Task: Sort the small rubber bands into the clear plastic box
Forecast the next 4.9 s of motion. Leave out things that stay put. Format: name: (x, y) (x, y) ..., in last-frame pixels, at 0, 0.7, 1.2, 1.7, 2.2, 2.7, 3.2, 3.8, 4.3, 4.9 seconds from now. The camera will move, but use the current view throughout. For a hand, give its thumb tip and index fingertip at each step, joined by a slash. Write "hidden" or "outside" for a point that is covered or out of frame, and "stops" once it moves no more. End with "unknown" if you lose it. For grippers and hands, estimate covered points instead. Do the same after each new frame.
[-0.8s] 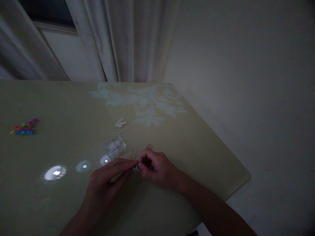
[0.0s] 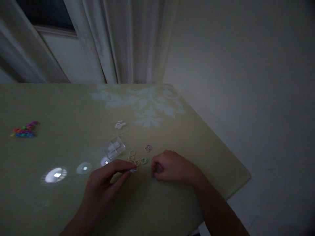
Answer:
bunch of pale blue-green rubber bands: (133, 171) (138, 176) (132, 168) (131, 165) (130, 165) (130, 166) (131, 168) (126, 162) stops
left hand: (129, 170)/(134, 168) (134, 174)/(140, 173) (130, 167)/(133, 166) (129, 165)/(132, 163) (129, 164)/(133, 164) (126, 164)/(132, 161) (127, 166)/(134, 164) (125, 163)/(129, 158) (124, 159)/(123, 157) (123, 160)/(125, 158)
right hand: (157, 176)/(154, 174) (139, 176)/(140, 173) (149, 163)/(145, 159) (148, 161)/(147, 160) (151, 153)/(150, 150) (148, 155)/(147, 152) (141, 164)/(141, 163) (140, 157)/(137, 151) (144, 155)/(144, 156) (146, 159)/(146, 159)

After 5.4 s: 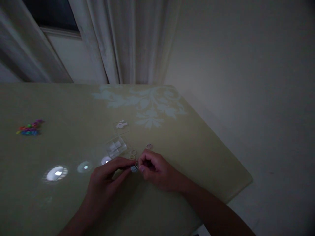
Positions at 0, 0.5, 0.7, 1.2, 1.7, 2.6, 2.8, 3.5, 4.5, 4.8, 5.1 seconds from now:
bunch of pale blue-green rubber bands: (134, 168) (126, 161) (126, 162) (131, 168) (120, 158) (120, 156) (121, 157) (127, 162) (110, 152) hidden hidden
left hand: (131, 167)/(136, 165) (125, 162)/(127, 158) (123, 162)/(125, 159) (127, 166)/(132, 164) (121, 158)/(122, 155) (122, 156)/(120, 152) (123, 158)/(123, 154) (126, 161)/(131, 159) (107, 151)/(113, 148) (110, 159)/(118, 148) (112, 155)/(118, 147)
right hand: (138, 170)/(142, 169) (135, 172)/(136, 169) (134, 176)/(134, 173) (137, 167)/(139, 167) (134, 168)/(131, 167) (140, 158)/(138, 155) (139, 159)/(137, 155) (138, 163)/(138, 163) (139, 160)/(138, 159) (142, 155)/(141, 156) (144, 155)/(143, 154)

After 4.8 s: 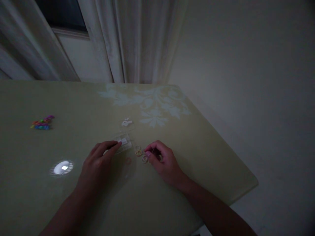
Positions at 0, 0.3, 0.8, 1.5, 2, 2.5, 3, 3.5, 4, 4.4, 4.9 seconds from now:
bunch of pale pink rubber bands: (129, 161) (129, 161) (130, 159) (133, 156) (138, 162) (132, 155) (130, 153) (131, 156) (138, 161) (135, 159) (135, 159)
left hand: (115, 155)/(123, 145) (117, 151)/(123, 144) (122, 152)/(125, 150) (129, 158)/(134, 154) (133, 162)/(139, 160) (131, 156)/(133, 154) (131, 153)/(130, 152) (130, 155)/(133, 153) (135, 161)/(138, 160) (135, 159)/(136, 158) (134, 159)/(137, 158)
right hand: (146, 153)/(145, 153) (148, 153)/(147, 152) (147, 160)/(145, 159) (144, 164)/(143, 162) (143, 159)/(143, 162) (142, 151)/(137, 149) (144, 153)/(144, 154) (144, 152)/(145, 151) (140, 158)/(141, 158) (156, 138)/(156, 139) (152, 147)/(151, 146)

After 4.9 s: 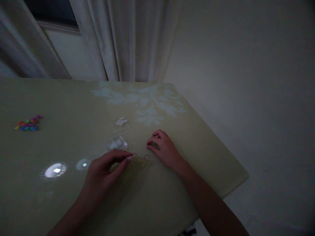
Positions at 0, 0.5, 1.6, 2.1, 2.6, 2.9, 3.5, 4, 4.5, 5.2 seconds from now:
bunch of pale pink rubber bands: (130, 158) (131, 159) (124, 153) (119, 144) stops
bunch of purple rubber bands: (150, 145) (150, 145) (150, 145) (150, 145) (150, 145) (150, 145) (149, 146) (147, 148) (145, 157) (144, 157)
left hand: (129, 158)/(132, 157) (128, 159)/(132, 157) (123, 155)/(126, 151) (116, 147)/(122, 143) (127, 163)/(138, 157) (126, 166)/(137, 160) (126, 162)/(132, 163) (125, 160)/(132, 155) (128, 160)/(133, 157) (130, 161)/(135, 157)
right hand: (147, 146)/(147, 145) (150, 147)/(150, 148) (138, 154)/(139, 154) (137, 154)/(138, 154) (151, 144)/(151, 144) (150, 148)/(149, 146) (149, 147)/(149, 149) (147, 148)/(148, 151) (146, 159)/(146, 160) (145, 161)/(146, 161)

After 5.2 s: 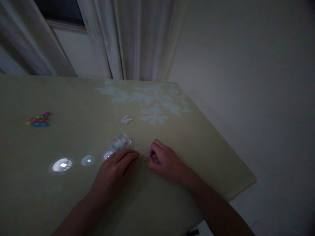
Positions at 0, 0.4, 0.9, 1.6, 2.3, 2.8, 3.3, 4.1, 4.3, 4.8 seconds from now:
bunch of purple rubber bands: (148, 156) (138, 154) (126, 146) (129, 153) (131, 156) (117, 143) (115, 141) stops
bunch of yellow rubber bands: (145, 160) (145, 160) (145, 160) (145, 160) (145, 160) (145, 160) (145, 160) (145, 160) (145, 160) (138, 158)
left hand: (135, 159)/(140, 155) (131, 156)/(135, 152) (127, 147)/(125, 145) (127, 152)/(132, 149) (129, 153)/(132, 152) (117, 144)/(120, 142) (110, 142)/(117, 138) (131, 164)/(138, 164) (132, 165)/(138, 166) (135, 157)/(136, 162)
right hand: (149, 160)/(150, 160) (140, 156)/(141, 156) (136, 158)/(135, 156) (134, 159)/(134, 155) (139, 155)/(138, 157) (139, 156)/(140, 154) (146, 151)/(146, 150) (155, 163)/(155, 163) (154, 159)/(153, 158) (148, 155)/(148, 156)

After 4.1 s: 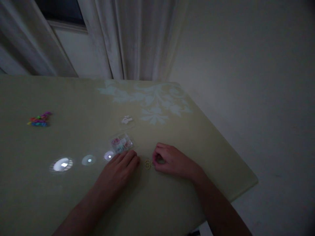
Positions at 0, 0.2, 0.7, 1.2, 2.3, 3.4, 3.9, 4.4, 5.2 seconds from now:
bunch of yellow rubber bands: (148, 163) (148, 163) (139, 158) (140, 156) (139, 155) (136, 152) (136, 154) (140, 158) (141, 158)
left hand: (132, 164)/(139, 164) (132, 165)/(138, 166) (136, 157)/(136, 162) (136, 156)/(139, 158) (141, 160)/(142, 160) (138, 155)/(138, 155) (140, 157)/(138, 158) (144, 160)/(143, 160) (144, 161)/(144, 160)
right hand: (156, 163)/(155, 163) (154, 159)/(154, 159) (149, 156)/(149, 156) (143, 159)/(144, 157) (143, 162)/(145, 161) (149, 165)/(150, 163) (148, 159)/(149, 158) stops

